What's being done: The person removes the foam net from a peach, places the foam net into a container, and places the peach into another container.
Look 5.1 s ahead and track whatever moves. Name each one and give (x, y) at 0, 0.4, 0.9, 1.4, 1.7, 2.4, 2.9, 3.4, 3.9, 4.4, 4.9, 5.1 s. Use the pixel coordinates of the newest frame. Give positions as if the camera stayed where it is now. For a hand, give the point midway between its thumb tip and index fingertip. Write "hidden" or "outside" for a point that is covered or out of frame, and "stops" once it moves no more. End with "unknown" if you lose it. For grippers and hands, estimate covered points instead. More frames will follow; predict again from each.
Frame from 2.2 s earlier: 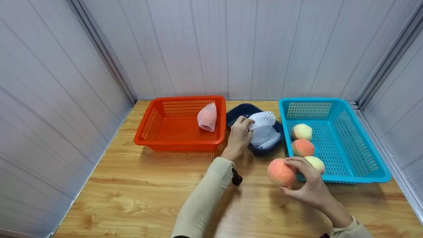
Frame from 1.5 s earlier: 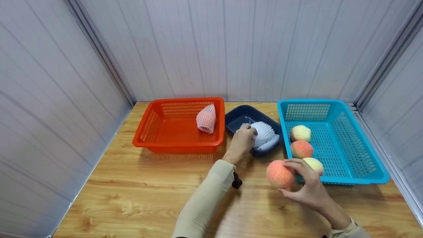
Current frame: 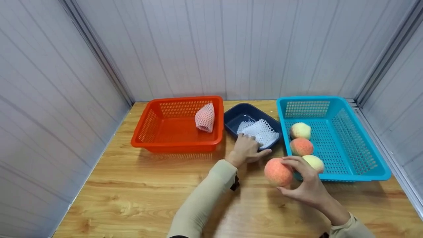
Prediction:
orange-pink peach: (278, 172) (280, 170) (283, 169) (292, 164) (301, 163) (323, 152) (336, 153) (333, 157) (333, 160) (332, 162) (334, 165) (337, 165)
left hand: (264, 148) (264, 147) (263, 147) (269, 145) (276, 156) (298, 174) stops
right hand: (277, 174) (278, 170) (280, 169) (289, 167) (299, 166) (321, 153) (334, 153) (330, 155) (330, 157) (328, 159) (327, 155) (329, 151)

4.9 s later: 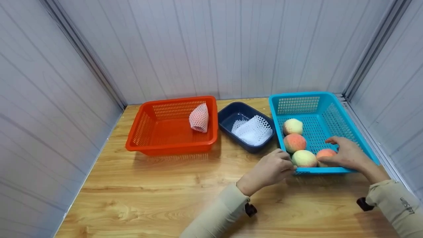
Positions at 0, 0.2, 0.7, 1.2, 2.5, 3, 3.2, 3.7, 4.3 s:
left hand: (292, 169) (292, 169) (293, 169) (293, 169) (240, 153) (222, 153) (216, 153) (204, 153) (195, 132)
right hand: (319, 149) (321, 144) (324, 143) (324, 144) (290, 151) (253, 146) (236, 144) (211, 142) (207, 142)

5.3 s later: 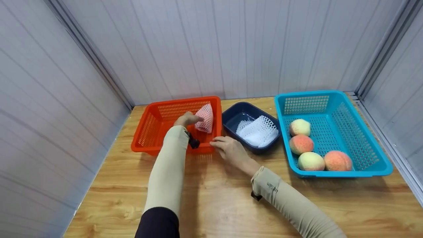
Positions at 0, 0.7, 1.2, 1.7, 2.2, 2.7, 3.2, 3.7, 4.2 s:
orange-pink peach: (204, 118) (204, 118) (203, 119) (200, 111) (198, 118) (213, 137) (230, 152) (239, 160) (244, 166)
white foam net: (205, 118) (205, 118) (204, 119) (202, 111) (202, 119) (217, 135) (235, 151) (244, 159) (247, 165)
left hand: (196, 117) (205, 116) (202, 118) (200, 110) (201, 116) (215, 136) (230, 151) (238, 159) (241, 164)
right hand: (210, 144) (211, 144) (211, 144) (210, 144) (223, 149) (255, 166) (270, 175) (271, 177) (269, 179)

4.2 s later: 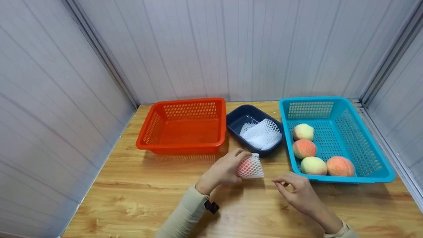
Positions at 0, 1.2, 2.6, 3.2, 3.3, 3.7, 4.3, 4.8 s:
orange-pink peach: (247, 167) (254, 168) (255, 167) (256, 166) (256, 167) (253, 165) (247, 168) (246, 168)
left hand: (244, 165) (241, 163) (249, 163) (257, 164) (257, 165) (252, 162) (243, 164) (244, 165)
right hand: (271, 181) (271, 184) (272, 188) (272, 188) (271, 188) (272, 184) (265, 177) (258, 175)

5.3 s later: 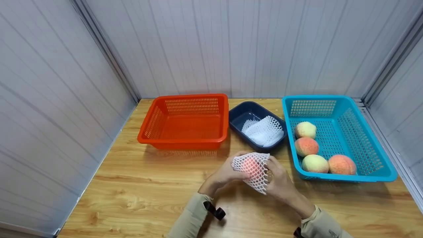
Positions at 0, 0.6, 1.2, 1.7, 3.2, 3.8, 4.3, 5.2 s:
orange-pink peach: (251, 168) (253, 168) (257, 169) (269, 176) (283, 176) (283, 177) stops
white foam net: (252, 170) (254, 171) (255, 171) (251, 170) (256, 129) (257, 110) (262, 120) (261, 124)
left hand: (249, 163) (240, 164) (240, 164) (236, 162) (238, 135) (247, 120) (253, 124) (273, 137)
right hand: (256, 171) (258, 170) (261, 173) (266, 177) (283, 177) (283, 178) stops

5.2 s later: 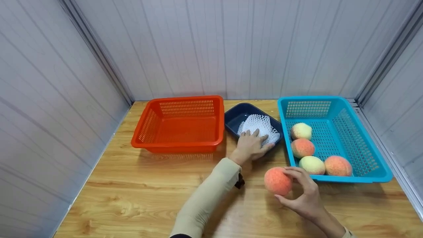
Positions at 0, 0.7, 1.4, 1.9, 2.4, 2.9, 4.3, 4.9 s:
orange-pink peach: (278, 181) (276, 180) (289, 174) (313, 156) (325, 144) (326, 142) (329, 149) (332, 149)
left hand: (269, 138) (269, 141) (274, 142) (288, 156) (300, 174) stops
right hand: (277, 182) (275, 181) (289, 175) (311, 155) (320, 141) (318, 138) (319, 140) (322, 139)

